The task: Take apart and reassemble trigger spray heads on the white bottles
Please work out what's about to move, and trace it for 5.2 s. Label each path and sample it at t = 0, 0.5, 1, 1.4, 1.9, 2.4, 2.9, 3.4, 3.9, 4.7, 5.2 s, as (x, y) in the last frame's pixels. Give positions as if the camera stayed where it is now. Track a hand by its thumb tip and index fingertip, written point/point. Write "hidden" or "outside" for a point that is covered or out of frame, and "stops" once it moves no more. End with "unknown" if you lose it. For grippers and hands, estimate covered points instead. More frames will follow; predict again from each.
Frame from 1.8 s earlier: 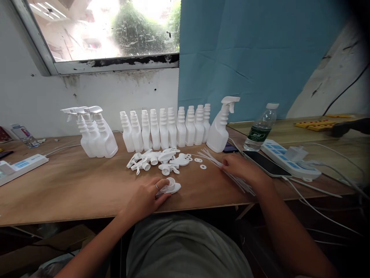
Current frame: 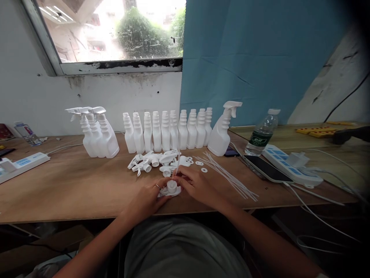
white trigger spray head: (171, 189) (171, 190) (171, 190) (185, 195) (192, 191) (256, 166) (264, 160) (218, 124) (187, 113) (175, 121) (176, 122)
white plastic bottle: (129, 135) (129, 135) (129, 135) (129, 135) (129, 134) (126, 129) (140, 140) (168, 145) (180, 160) (177, 168) (177, 170)
thin white dip tube: (178, 165) (174, 167) (172, 165) (191, 160) (191, 153) (205, 158) (193, 149) hidden hidden hidden hidden
left hand: (168, 196)/(172, 180) (169, 195)/(171, 183) (169, 197)/(169, 183) (158, 150)/(157, 142) (135, 141)/(123, 130) (127, 137)/(124, 126) (134, 141)/(138, 133) (162, 155)/(168, 142) (174, 168)/(177, 149) (173, 118)/(171, 120) (174, 122)/(172, 122)
right hand: (174, 177)/(175, 181) (172, 178)/(178, 186) (182, 178)/(174, 170) (188, 187)/(180, 186) (191, 187)/(191, 177) (234, 168)/(244, 155) (244, 164)/(241, 156) (203, 140)/(202, 128) (184, 123)/(180, 128) (181, 132)/(172, 132) (178, 134)/(173, 129)

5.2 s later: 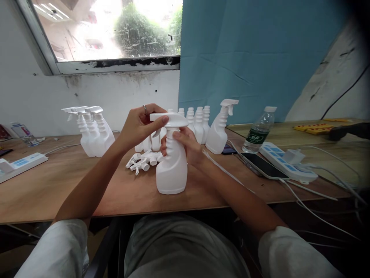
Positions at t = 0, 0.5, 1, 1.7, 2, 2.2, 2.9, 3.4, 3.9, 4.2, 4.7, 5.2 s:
white trigger spray head: (172, 120) (172, 121) (173, 123) (173, 122) (173, 121) (177, 122) (173, 122) (178, 121) (105, 93) (104, 109) stops
white plastic bottle: (172, 168) (172, 167) (173, 168) (173, 168) (175, 168) (178, 167) (174, 168) (175, 170) (119, 126) (116, 137) stops
left hand: (169, 120)/(168, 120) (170, 121)/(168, 121) (169, 122)/(167, 122) (170, 123)/(167, 123) (169, 123)/(167, 122) (156, 137)/(157, 125) (167, 172)/(163, 163) (164, 178)/(161, 166) (121, 137)/(112, 132) (119, 143)/(110, 142) (120, 144)/(109, 139) (142, 159)/(142, 154)
right hand: (173, 133)/(169, 128) (170, 135)/(170, 124) (169, 134)/(169, 124) (167, 136)/(167, 139) (166, 136)/(165, 135) (173, 133)/(169, 139) (167, 143)/(163, 142) (169, 144)/(160, 137) (192, 164)/(189, 156) (192, 168)/(187, 165) (191, 170)/(186, 167) (192, 171)/(190, 168)

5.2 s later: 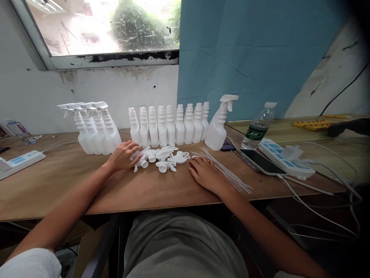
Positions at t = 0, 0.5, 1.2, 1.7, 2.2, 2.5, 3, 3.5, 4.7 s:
white trigger spray head: (140, 163) (141, 161) (141, 161) (174, 182) (171, 184) (172, 185) (172, 183) stops
left hand: (140, 156)/(141, 151) (146, 165)/(148, 154) (143, 155)/(146, 152) (166, 185)/(170, 180) (170, 193)/(174, 178) (170, 190)/(175, 181) (170, 190)/(175, 180) (169, 191)/(172, 181) (169, 191)/(172, 182)
right hand: (191, 168)/(188, 164) (194, 166)/(191, 166) (192, 164)/(190, 165) (185, 177)/(176, 176) (179, 185)/(172, 180) (177, 187)/(172, 184) (177, 184)/(172, 184) (216, 163)/(220, 167) (183, 165)/(183, 169)

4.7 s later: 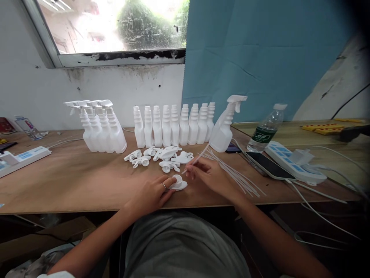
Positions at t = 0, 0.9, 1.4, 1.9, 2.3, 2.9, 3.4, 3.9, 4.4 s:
white trigger spray head: (179, 183) (178, 184) (179, 184) (184, 192) (195, 187) (347, 174) (319, 166) (193, 106) (183, 112)
white plastic bottle: (139, 129) (139, 129) (139, 129) (139, 129) (140, 129) (141, 118) (147, 140) (172, 148) (177, 161)
thin white dip tube: (198, 158) (186, 156) (184, 157) (194, 156) (212, 152) (248, 144) (206, 146) hidden hidden
left hand: (172, 191)/(176, 183) (172, 191)/(177, 182) (173, 191)/(176, 183) (182, 198)/(180, 177) (143, 111)/(134, 102) (144, 118)/(143, 106) (160, 145)/(172, 135) (172, 145)/(178, 127) (177, 148)/(182, 131)
right hand: (188, 166)/(188, 170) (177, 172)/(181, 178) (178, 174)/(178, 174) (191, 182)/(184, 190) (200, 178)/(194, 178) (319, 180)/(302, 153) (288, 172)/(260, 157) (187, 121)/(179, 117) (182, 124)/(172, 133)

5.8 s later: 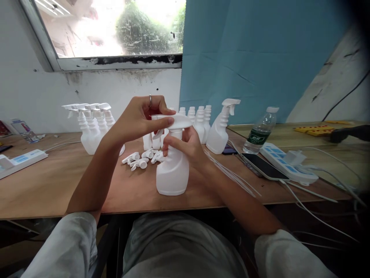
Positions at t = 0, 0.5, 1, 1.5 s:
left hand: (175, 125)/(164, 119) (176, 126)/(164, 122) (174, 125)/(163, 123) (165, 126)/(164, 113)
right hand: (172, 137)/(172, 125) (169, 137)/(171, 125) (176, 132)/(170, 134) (165, 137)/(165, 137)

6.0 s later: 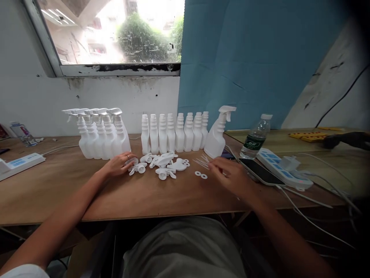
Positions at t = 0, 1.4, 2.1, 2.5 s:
white trigger spray head: (139, 168) (179, 193) (174, 191) (176, 191)
left hand: (134, 163)/(138, 159) (178, 191)/(180, 183) (170, 185)/(175, 181) (175, 197)/(176, 186)
right hand: (214, 167)/(212, 172) (187, 186)/(184, 186) (183, 195)/(175, 191) (183, 195)/(177, 187)

